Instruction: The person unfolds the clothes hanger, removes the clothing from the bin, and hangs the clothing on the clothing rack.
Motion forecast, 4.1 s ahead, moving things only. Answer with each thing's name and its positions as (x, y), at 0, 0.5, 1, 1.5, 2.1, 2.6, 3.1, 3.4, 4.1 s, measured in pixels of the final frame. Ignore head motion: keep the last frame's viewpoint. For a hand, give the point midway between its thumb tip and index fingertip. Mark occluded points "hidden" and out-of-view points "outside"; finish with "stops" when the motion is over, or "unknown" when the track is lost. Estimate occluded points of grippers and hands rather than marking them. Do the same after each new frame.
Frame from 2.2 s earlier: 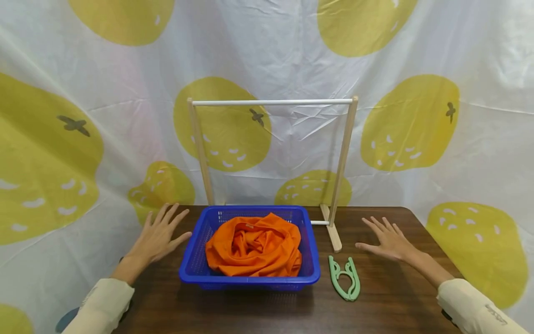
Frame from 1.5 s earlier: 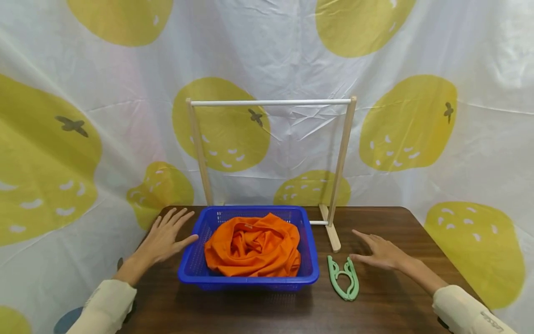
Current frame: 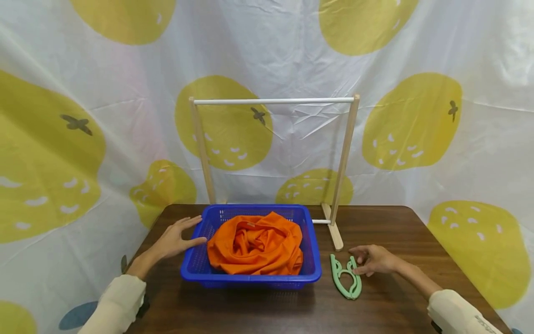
green folding clothes hanger: (346, 277) (346, 277) (347, 276) (348, 275) (348, 265) (344, 248) (336, 233) (326, 227) (304, 218)
left hand: (210, 225) (211, 225) (210, 225) (210, 225) (210, 225) (210, 225) (210, 225) (211, 225) (229, 218)
right hand: (350, 256) (349, 257) (349, 258) (350, 253) (352, 243) (349, 227) (342, 214) (334, 207) (314, 200)

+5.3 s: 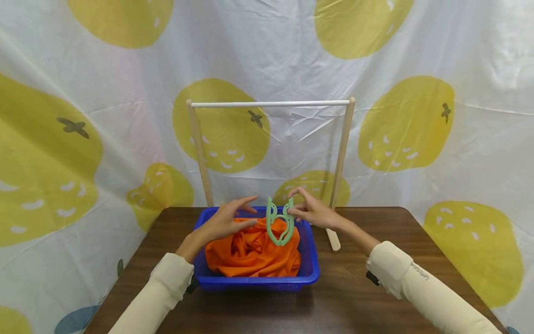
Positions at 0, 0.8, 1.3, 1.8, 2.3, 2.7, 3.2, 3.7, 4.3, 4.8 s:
green folding clothes hanger: (280, 223) (268, 221) (265, 220) (264, 220) (265, 223) (267, 220) (268, 217) (267, 215) (267, 212) (266, 204)
left hand: (262, 207) (265, 203) (262, 203) (252, 201) (241, 204) (237, 210) (234, 214) (245, 212) (244, 211) (240, 205)
right hand: (291, 203) (280, 199) (274, 205) (278, 200) (285, 195) (289, 192) (290, 188) (290, 188) (293, 190) (296, 196)

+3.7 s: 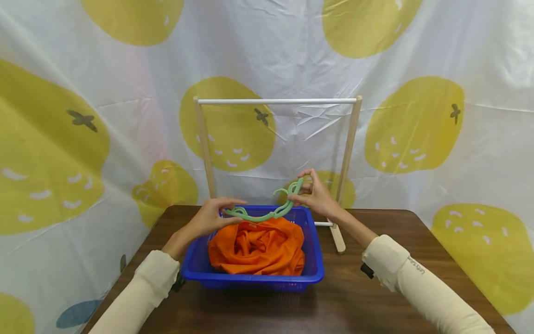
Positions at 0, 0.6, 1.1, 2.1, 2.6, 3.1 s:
green folding clothes hanger: (272, 214) (272, 211) (271, 202) (269, 197) (268, 197) (274, 196)
right hand: (295, 187) (298, 189) (302, 195) (299, 207) (296, 208) (283, 201)

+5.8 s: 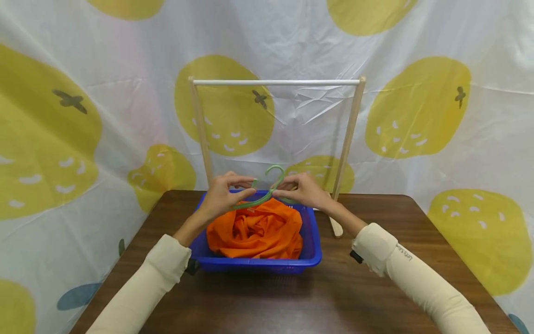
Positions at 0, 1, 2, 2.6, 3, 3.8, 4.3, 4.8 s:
green folding clothes hanger: (272, 191) (284, 188) (282, 186) (275, 186) (273, 185) (259, 190) stops
left hand: (259, 185) (225, 188) (236, 198) (246, 198) (245, 197) (263, 189) (259, 191) (263, 194)
right hand: (277, 192) (291, 187) (286, 186) (286, 192) (294, 193) (283, 195) (288, 192) (280, 188)

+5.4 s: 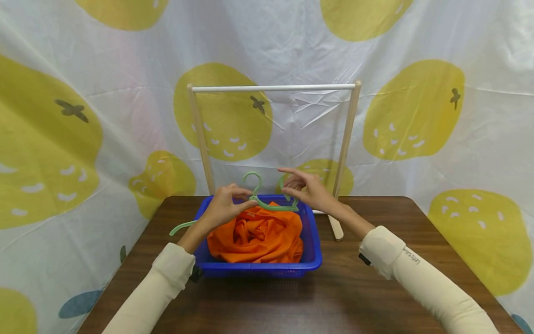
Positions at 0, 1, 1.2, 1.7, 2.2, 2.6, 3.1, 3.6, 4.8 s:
green folding clothes hanger: (255, 198) (245, 196) (243, 196) (242, 192) (254, 193) (260, 195) (277, 189) (290, 191) (315, 204)
left hand: (260, 199) (250, 197) (249, 197) (249, 193) (259, 194) (261, 198) (243, 207) (254, 206) (239, 226)
right hand: (283, 180) (306, 175) (309, 178) (310, 189) (297, 199) (296, 203) (311, 199) (296, 193) (318, 205)

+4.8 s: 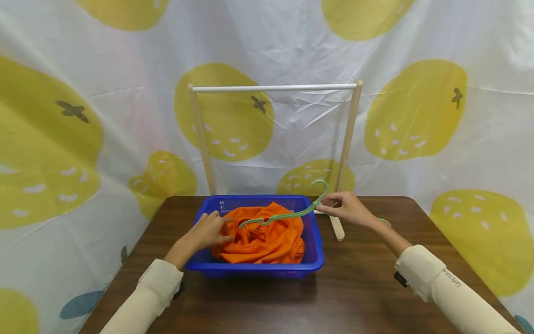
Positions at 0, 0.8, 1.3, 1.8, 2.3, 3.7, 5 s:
green folding clothes hanger: (316, 204) (313, 210) (310, 211) (310, 208) (301, 202) (283, 202) (275, 197)
left hand: (240, 226) (239, 236) (239, 233) (243, 214) (249, 211) (261, 208) (265, 204)
right hand: (319, 205) (316, 212) (313, 212) (313, 210) (305, 203) (287, 203) (280, 197)

